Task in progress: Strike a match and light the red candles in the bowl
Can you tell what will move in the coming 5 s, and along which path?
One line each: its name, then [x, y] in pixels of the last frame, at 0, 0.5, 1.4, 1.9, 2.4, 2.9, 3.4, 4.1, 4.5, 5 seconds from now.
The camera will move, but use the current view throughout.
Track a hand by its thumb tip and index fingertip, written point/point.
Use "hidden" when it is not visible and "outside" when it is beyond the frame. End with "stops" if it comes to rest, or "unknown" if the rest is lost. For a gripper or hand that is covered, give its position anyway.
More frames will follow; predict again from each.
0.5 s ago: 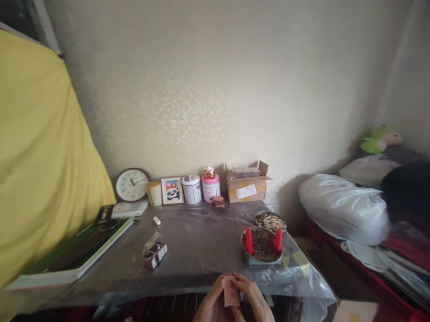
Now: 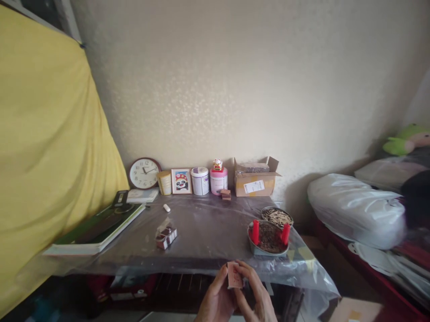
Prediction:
small brown matchbox: [234, 276] [236, 276] [236, 293] [235, 301] [238, 310] [236, 308] [235, 307] [229, 290] [226, 287] [227, 287]
left hand: [226, 267]/[236, 265] [228, 272]/[238, 265] [232, 278]/[242, 281] [233, 285]/[242, 291] [237, 290]/[247, 304] [235, 293]/[244, 288] [234, 289]/[243, 288] [226, 275]/[232, 269] [222, 273]/[226, 269] [222, 272]/[228, 274]
right hand: [238, 289]/[237, 269] [241, 289]/[239, 265] [248, 284]/[243, 285] [249, 296]/[246, 300] [250, 302]/[248, 307] [253, 302]/[253, 306] [248, 296]/[245, 301] [244, 289]/[243, 282] [230, 302]/[233, 275] [233, 302]/[231, 276]

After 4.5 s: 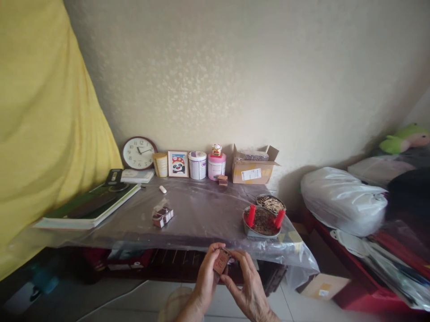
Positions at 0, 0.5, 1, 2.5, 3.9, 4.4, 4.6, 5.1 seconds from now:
small brown matchbox: [221, 262] [222, 262] [228, 255] [229, 256] [226, 246] [214, 253] [213, 255] [216, 257]
wooden matchstick: hidden hidden hidden [237, 254] [254, 236] [267, 229] [270, 226] [271, 215]
left hand: [218, 250]/[222, 247] [218, 249]/[223, 251] [224, 255]/[228, 244] [228, 257]/[231, 250] [222, 246]/[225, 242] [205, 254]/[208, 250] [206, 256]/[209, 252] [208, 258]/[212, 253]
right hand: [224, 275]/[228, 252] [227, 275]/[227, 253] [234, 265]/[235, 252] [245, 259]/[240, 252] [264, 245]/[262, 243] [275, 234]/[273, 235] [279, 231]/[276, 232] [278, 220]/[277, 218]

